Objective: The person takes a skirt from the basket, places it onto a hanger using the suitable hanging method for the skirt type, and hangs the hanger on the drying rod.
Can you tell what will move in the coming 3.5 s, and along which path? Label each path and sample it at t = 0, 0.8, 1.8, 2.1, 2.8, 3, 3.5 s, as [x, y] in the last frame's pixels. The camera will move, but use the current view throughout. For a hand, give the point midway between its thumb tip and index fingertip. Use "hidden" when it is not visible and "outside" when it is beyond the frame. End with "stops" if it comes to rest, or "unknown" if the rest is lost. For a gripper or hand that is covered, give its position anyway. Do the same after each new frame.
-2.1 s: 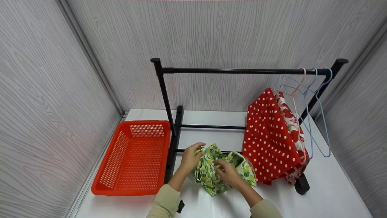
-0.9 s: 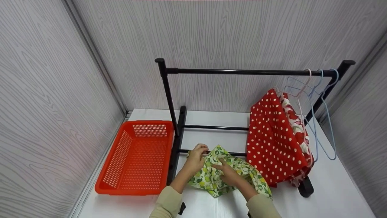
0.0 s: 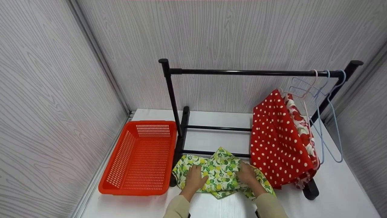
green lemon-print skirt: [221, 174] [223, 175] [231, 165] [235, 166] [234, 153] [235, 148] [232, 153]
left hand: [202, 169] [212, 163] [195, 158] [187, 152] [178, 118] stops
right hand: [235, 164] [234, 163] [250, 136] [262, 133] [286, 129] stops

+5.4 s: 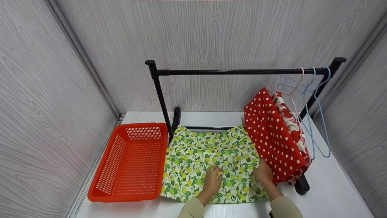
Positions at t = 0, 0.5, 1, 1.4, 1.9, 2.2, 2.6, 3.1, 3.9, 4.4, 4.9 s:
green lemon-print skirt: [212, 165] [211, 165] [208, 165] [208, 165] [205, 164] stops
light blue wire hanger: [312, 108] [312, 108] [312, 108] [312, 108] [312, 108] [312, 108] [312, 108] [311, 108] [315, 104] [323, 105] [332, 110]
left hand: [220, 168] [229, 178] [244, 182] [242, 178] [237, 173] [236, 172] [235, 172] [233, 175] [231, 177] stops
right hand: [255, 162] [255, 171] [253, 165] [251, 164] [266, 145] [289, 137] [325, 128] [317, 129] [316, 127] [324, 130] [335, 142]

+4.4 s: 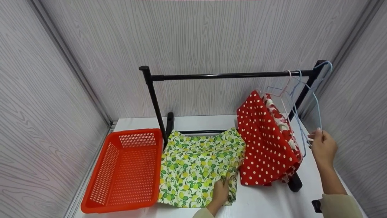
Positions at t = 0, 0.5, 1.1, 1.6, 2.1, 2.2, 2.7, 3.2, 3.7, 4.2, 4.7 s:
light blue wire hanger: [310, 105] [319, 109] [336, 119] [351, 136] [293, 134] [281, 135] [269, 136] [260, 143] [251, 147] [239, 151] [234, 153]
left hand: [226, 178] [225, 178] [225, 178] [226, 177] [223, 169] [222, 168] [219, 167] [217, 158] [225, 157] [233, 159] [236, 162]
right hand: [312, 128] [323, 138] [347, 157] [367, 181] [311, 168] [301, 166] [281, 163] [267, 167] [254, 170] [235, 173] [233, 178]

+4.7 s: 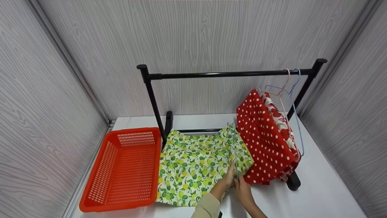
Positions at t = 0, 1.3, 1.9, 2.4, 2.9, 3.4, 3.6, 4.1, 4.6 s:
green lemon-print skirt: [201, 167] [207, 167] [205, 166] [205, 166] [209, 168] stops
light blue wire hanger: [233, 152] [229, 159] [223, 157] [218, 157] [210, 157] [204, 157] [203, 157] [204, 156] [208, 152]
left hand: [235, 161] [226, 144] [220, 143] [213, 143] [206, 142] [199, 141] [200, 141] [204, 139] [210, 135]
right hand: [232, 177] [248, 157] [248, 152] [247, 145] [256, 144] [258, 145] [257, 147] [235, 158] [211, 171]

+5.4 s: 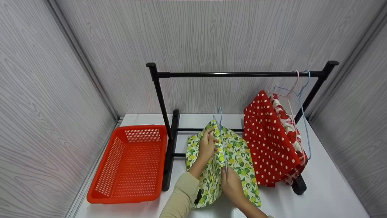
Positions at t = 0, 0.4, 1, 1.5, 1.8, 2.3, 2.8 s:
green lemon-print skirt: [220, 163] [224, 153] [238, 141] [245, 135] [251, 133] [250, 134] [256, 135]
light blue wire hanger: [222, 142] [238, 122] [252, 109] [261, 103] [267, 103] [267, 106] [273, 107]
left hand: [210, 128] [198, 144] [183, 156] [173, 161] [170, 163] [167, 165] [167, 165]
right hand: [219, 167] [233, 150] [249, 137] [257, 128] [262, 128] [263, 129] [272, 132]

